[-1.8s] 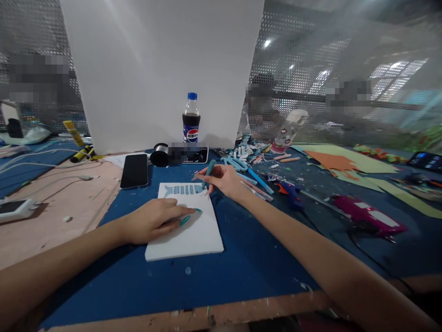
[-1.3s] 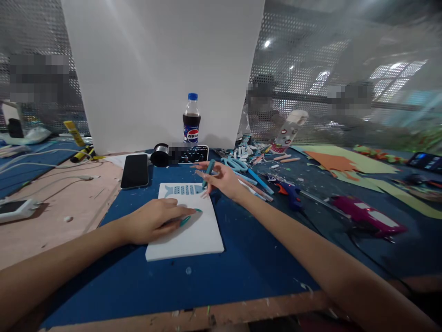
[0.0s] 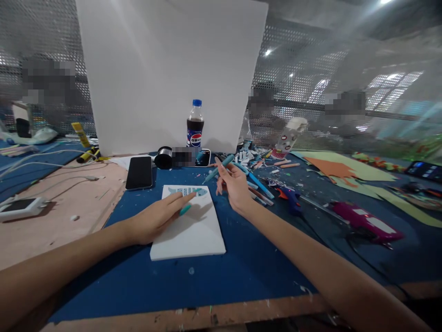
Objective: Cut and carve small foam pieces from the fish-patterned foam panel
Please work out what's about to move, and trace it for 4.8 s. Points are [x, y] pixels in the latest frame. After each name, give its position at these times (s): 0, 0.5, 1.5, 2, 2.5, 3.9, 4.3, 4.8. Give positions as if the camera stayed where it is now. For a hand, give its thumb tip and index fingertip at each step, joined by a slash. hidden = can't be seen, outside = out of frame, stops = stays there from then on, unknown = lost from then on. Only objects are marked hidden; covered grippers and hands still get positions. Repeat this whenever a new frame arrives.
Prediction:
green craft knife: hidden hidden hidden hidden hidden hidden [222, 167] [213, 171]
teal marker: [219, 168] [210, 187] [204, 202] [203, 211] [204, 212] [221, 181] stops
left hand: [179, 212]/[197, 194] [172, 193]/[179, 175] [173, 201]/[185, 183] [170, 212]/[190, 193] [170, 211]/[192, 192] [182, 233]/[189, 214] [182, 234]/[191, 217] [182, 230]/[191, 218]
right hand: [219, 165]/[219, 169] [219, 171]/[213, 186] [193, 200]/[202, 204] [192, 209]/[202, 215] [191, 208]/[203, 216] [232, 175]/[232, 173] [233, 177]/[229, 171] [212, 176]/[213, 178]

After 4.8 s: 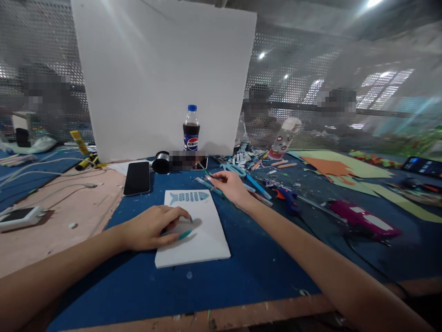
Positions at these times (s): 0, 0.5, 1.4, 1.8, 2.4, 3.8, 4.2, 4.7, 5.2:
green craft knife: [209, 174] [213, 183] [221, 181] [212, 182] [210, 173] [189, 200] stops
left hand: [178, 234]/[188, 221] [179, 230]/[189, 220] [178, 228]/[189, 219] [175, 234]/[192, 226] [176, 237]/[191, 232] [184, 266]/[213, 239] [184, 264]/[211, 238] [183, 265]/[212, 238] [184, 269]/[213, 238]
right hand: [208, 179]/[210, 181] [205, 180]/[214, 183] [214, 170]/[219, 178] [205, 182]/[206, 185] [206, 174]/[208, 184] [197, 204]/[183, 196] [198, 204]/[181, 197] [201, 204]/[180, 198] [202, 202]/[181, 194]

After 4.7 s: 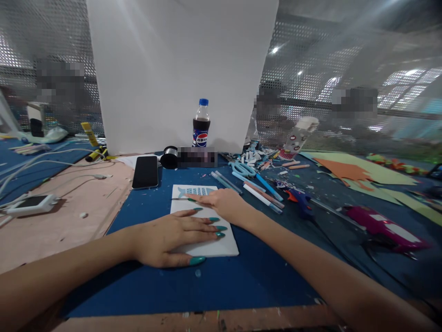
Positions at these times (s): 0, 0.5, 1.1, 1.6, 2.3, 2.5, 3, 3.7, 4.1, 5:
green craft knife: [196, 199] [196, 199] [193, 199] [192, 199] [197, 199] [199, 198] [207, 198] [229, 198] [259, 198] [229, 185]
right hand: [209, 202]/[189, 195] [211, 200]/[189, 191] [211, 200]/[186, 193] [213, 199]/[187, 194] [217, 198]/[191, 195] [219, 197]/[193, 193] [229, 196]/[203, 193] [251, 195]/[226, 194] [283, 199]/[259, 194] [225, 204]/[218, 170]

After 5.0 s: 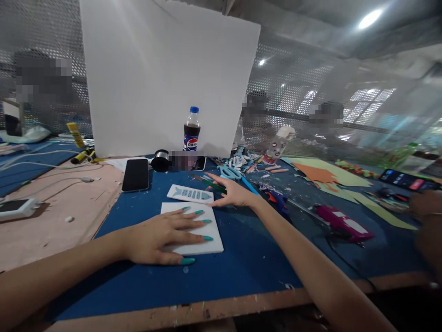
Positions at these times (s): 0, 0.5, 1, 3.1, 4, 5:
white foam sheet: [191, 228] [183, 203] [185, 203] [176, 166] hidden [189, 199]
fish-patterned foam strip: [191, 194] [214, 173] [220, 176] [214, 213] stops
green craft knife: [216, 187] [239, 161] [244, 165] [227, 173] hidden [213, 185]
left hand: [183, 264]/[208, 240] [179, 221]/[185, 195] [177, 225]/[187, 193] [162, 183]/[159, 168] [176, 196]/[180, 190] [179, 195]/[176, 181]
right hand: [212, 204]/[207, 173] [232, 176]/[229, 159] [238, 171]/[233, 166] [213, 179]/[215, 179] unknown

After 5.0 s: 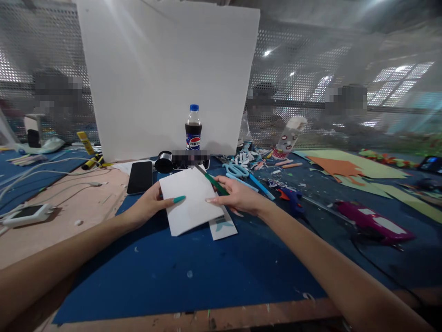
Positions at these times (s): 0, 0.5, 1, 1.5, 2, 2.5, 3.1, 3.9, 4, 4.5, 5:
white foam sheet: [191, 200] [170, 183] [180, 208] [189, 218] [186, 217] [190, 228] [190, 228] [189, 221] [188, 221] [194, 208] [201, 203]
fish-patterned foam strip: [222, 224] [218, 214] [222, 190] [246, 203] stops
green craft knife: [215, 184] [225, 179] [222, 178] [222, 173] [216, 184] [214, 183] [214, 182] [216, 181] [215, 182] [222, 176] [225, 175]
left hand: [180, 197]/[178, 182] [159, 183]/[164, 179] [174, 192]/[172, 177] [182, 199]/[183, 184] [175, 191]/[176, 191] [169, 196]/[161, 203] [169, 194]/[160, 202] [160, 185]/[157, 193] [158, 181]/[158, 189] [168, 190]/[161, 201] [176, 220]/[170, 216]
right hand: [211, 200]/[209, 179] [212, 192]/[226, 179] [221, 201]/[226, 175] [220, 177]/[221, 181] [203, 188]/[210, 194] [202, 190]/[208, 194] [202, 190]/[208, 194] [205, 187]/[209, 191] [205, 187]/[208, 191] [213, 180]/[216, 185] [216, 178]/[220, 184]

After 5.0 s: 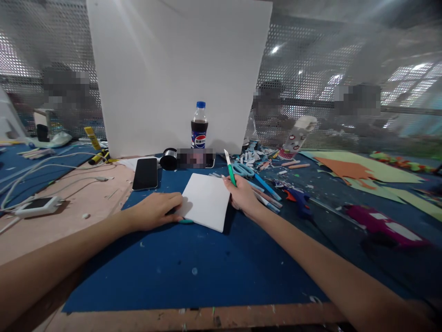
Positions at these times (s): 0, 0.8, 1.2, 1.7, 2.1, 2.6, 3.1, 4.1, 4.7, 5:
white foam sheet: [206, 201] [206, 223] [207, 225] [207, 224] [204, 200] [204, 200] [204, 201] [190, 198] [189, 205] [183, 198]
green craft knife: [231, 173] [220, 179] [221, 178] [221, 177] [236, 166] [235, 167] [233, 168] [222, 178] [219, 178] [219, 175]
left hand: [181, 217]/[175, 213] [175, 195]/[172, 201] [175, 195]/[171, 202] [175, 195]/[170, 201] [182, 195]/[181, 199] [186, 202]/[182, 203] [186, 201]/[187, 199] [179, 187]/[177, 172] [184, 199]/[186, 174] [182, 196]/[178, 172]
right hand: [222, 176]/[226, 183] [212, 185]/[214, 188] [212, 183]/[215, 188] [214, 182]/[214, 187] [227, 172]/[224, 173] [226, 172]/[225, 175] [224, 173]/[225, 179] [212, 185]/[217, 192] [207, 184]/[212, 182] [212, 177]/[212, 180]

